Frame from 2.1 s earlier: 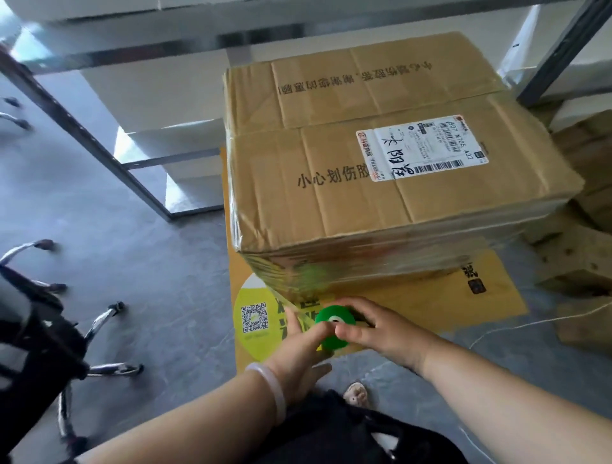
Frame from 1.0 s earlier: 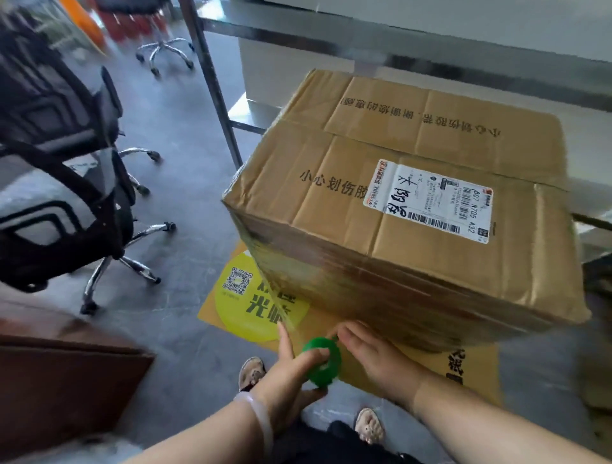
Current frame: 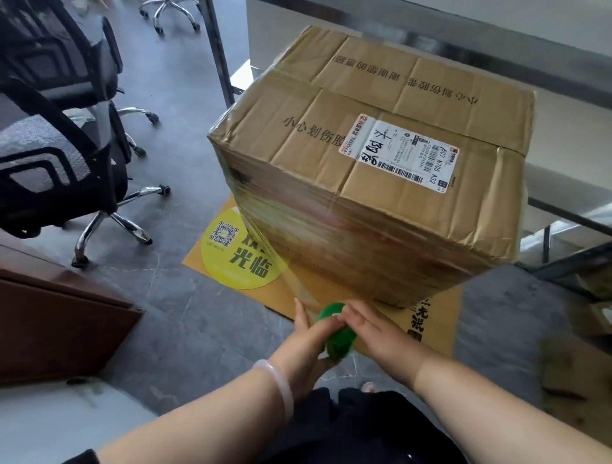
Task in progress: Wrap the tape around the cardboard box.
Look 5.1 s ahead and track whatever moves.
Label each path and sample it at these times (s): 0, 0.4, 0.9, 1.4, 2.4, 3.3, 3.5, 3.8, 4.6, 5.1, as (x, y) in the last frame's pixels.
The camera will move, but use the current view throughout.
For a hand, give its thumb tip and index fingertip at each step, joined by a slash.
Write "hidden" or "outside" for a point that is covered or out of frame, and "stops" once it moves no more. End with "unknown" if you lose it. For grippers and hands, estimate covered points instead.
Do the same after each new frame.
green roll of wrapping tape: (337, 328) (357, 343) (425, 344) (454, 332) (479, 296) (491, 272) (490, 265) (495, 251) (474, 227) (481, 221)
left hand: (351, 325)/(302, 295) (372, 336)/(314, 314) (445, 339)/(361, 322) (466, 321)/(387, 311) (499, 282)/(421, 295) (486, 267)/(477, 268) (490, 256)/(434, 277) (492, 240)/(445, 269) (484, 214)/(425, 243) (487, 209)/(431, 251)
right hand: (344, 303)/(326, 305) (365, 321)/(345, 320) (428, 325)/(408, 329) (476, 342)/(440, 312) (485, 322)/(477, 288) (527, 290)/(477, 261) (542, 262)/(486, 251) (529, 249)/(488, 235) (500, 226)/(456, 220) (513, 227)/(471, 221)

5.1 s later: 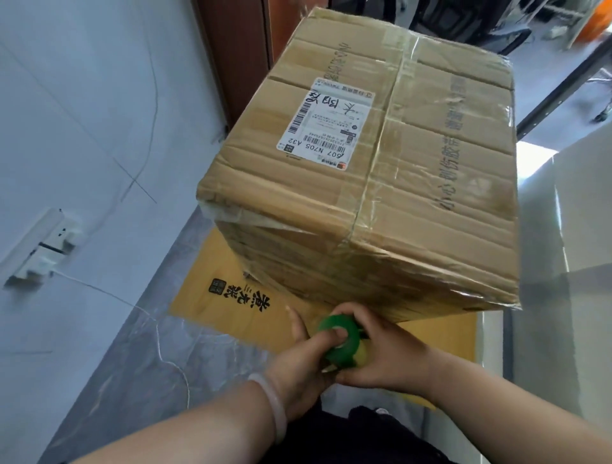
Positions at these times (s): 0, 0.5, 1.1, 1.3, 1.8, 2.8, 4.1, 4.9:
green roll of wrapping tape: (338, 340) (371, 367) (425, 379) (442, 379) (457, 358) (468, 299) (446, 267) (453, 259)
left hand: (353, 341)/(305, 298) (381, 353)/(317, 337) (444, 375)/(354, 353) (461, 373)/(360, 345) (463, 354)/(382, 348) (490, 299)/(450, 300) (439, 263)/(420, 275) (443, 254)/(424, 299)
right hand: (331, 374)/(328, 311) (380, 416)/(365, 340) (432, 427)/(406, 358) (440, 421)/(436, 368) (455, 395)/(451, 348) (477, 333)/(452, 273) (470, 264)/(429, 257) (493, 240)/(438, 249)

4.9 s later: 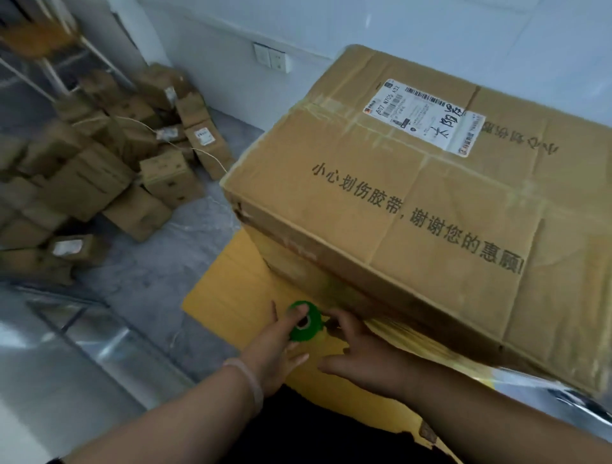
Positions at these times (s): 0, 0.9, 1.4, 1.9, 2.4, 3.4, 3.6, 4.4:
green roll of wrapping tape: (304, 320) (328, 354) (378, 391) (420, 418) (467, 438) (521, 422) (527, 407) (529, 332)
left hand: (310, 303)/(278, 298) (340, 346)/(301, 329) (401, 378)/(355, 358) (425, 409)/(370, 381) (469, 421)/(400, 394) (557, 433)/(476, 388) (541, 411)/(501, 382) (551, 327)/(473, 358)
right hand: (309, 355)/(317, 304) (321, 376)/(324, 331) (395, 402)/(388, 373) outside/(421, 392) outside/(465, 412) (520, 458)/(506, 409) (523, 444)/(507, 389) (573, 369)/(523, 322)

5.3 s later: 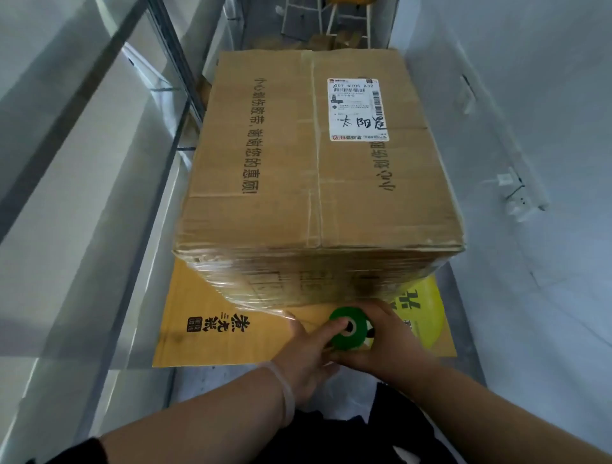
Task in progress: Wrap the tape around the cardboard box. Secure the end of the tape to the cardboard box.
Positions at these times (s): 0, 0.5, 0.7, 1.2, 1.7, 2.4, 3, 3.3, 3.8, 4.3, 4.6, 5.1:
green roll of wrapping tape: (348, 328) (370, 341) (381, 338) (410, 328) (422, 330) (443, 294) (447, 254) (449, 230) (424, 200) (420, 176) (424, 164) (445, 164)
left hand: (342, 323)/(291, 309) (375, 327)/(305, 336) (390, 324)/(317, 338) (433, 326)/(367, 322) (431, 326)/(375, 319) (459, 282)/(381, 309) (452, 244)/(385, 277) (448, 215)/(398, 263) (427, 193)/(406, 254) (427, 151)/(382, 214) (430, 209)/(415, 236) (423, 182)/(415, 187)
right hand: (329, 357)/(337, 309) (391, 373)/(352, 313) (412, 369)/(363, 312) (412, 358)/(401, 314) (444, 370)/(391, 322) (472, 314)/(428, 288) (486, 269)/(428, 264) (475, 235)/(439, 231) (456, 208)/(423, 197) (447, 190)/(409, 178) (448, 181)/(407, 169) (453, 180)/(425, 164)

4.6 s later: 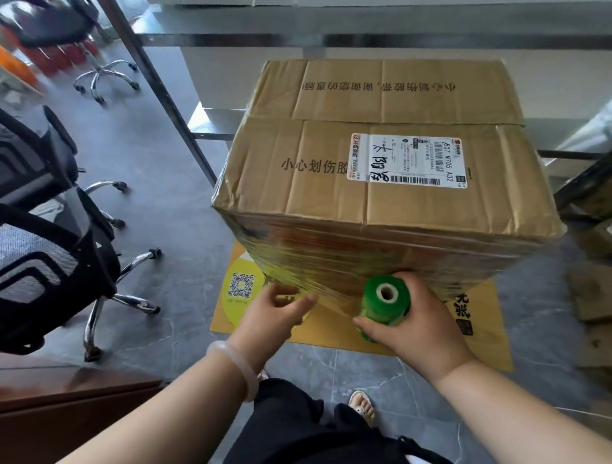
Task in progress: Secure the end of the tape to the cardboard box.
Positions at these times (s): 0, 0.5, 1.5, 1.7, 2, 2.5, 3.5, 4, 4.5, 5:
green roll of wrapping tape: (384, 302) (377, 321) (360, 337) (385, 324) (383, 320) (371, 329) (362, 339) (378, 351) (372, 345) (367, 342)
left hand: (317, 291)/(300, 284) (352, 288)/(353, 286) (342, 273)/(351, 279) (346, 272)/(351, 278) (325, 298)/(340, 287) (332, 299)/(331, 301) (340, 283)/(341, 288) (318, 282)/(321, 290) (311, 338)/(320, 324) (346, 315)/(341, 314)
right hand: (352, 323)/(380, 283) (352, 329)/(366, 280) (342, 346)/(331, 303) (358, 329)/(361, 287) (359, 322)/(364, 280) (346, 327)/(360, 291) (343, 305)/(347, 308) (343, 332)/(355, 317) (356, 323)/(347, 322) (351, 314)/(363, 312)

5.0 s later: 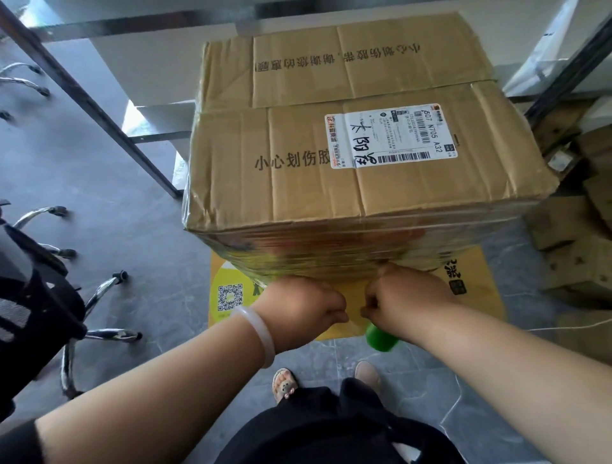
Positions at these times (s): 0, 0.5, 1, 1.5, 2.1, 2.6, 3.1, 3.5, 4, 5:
green roll of wrapping tape: (382, 333) (374, 328) (367, 328) (370, 321) (374, 313) (388, 313) (392, 310) stops
left hand: (351, 308)/(344, 307) (343, 307)/(339, 318) (340, 316)/(335, 331) (335, 310)/(333, 320) (335, 307)/(333, 312) (330, 322)/(322, 326) (325, 322)/(325, 324) (239, 293)/(233, 278) (262, 288)/(264, 293) (259, 291)/(263, 295)
right hand: (356, 306)/(366, 299) (356, 296)/(363, 295) (360, 297)/(362, 291) (396, 293)/(398, 288) (371, 321)/(372, 293) (381, 315)/(391, 284) (310, 313)/(292, 332) (275, 319)/(265, 322) (300, 302)/(287, 289) (265, 287)/(275, 295)

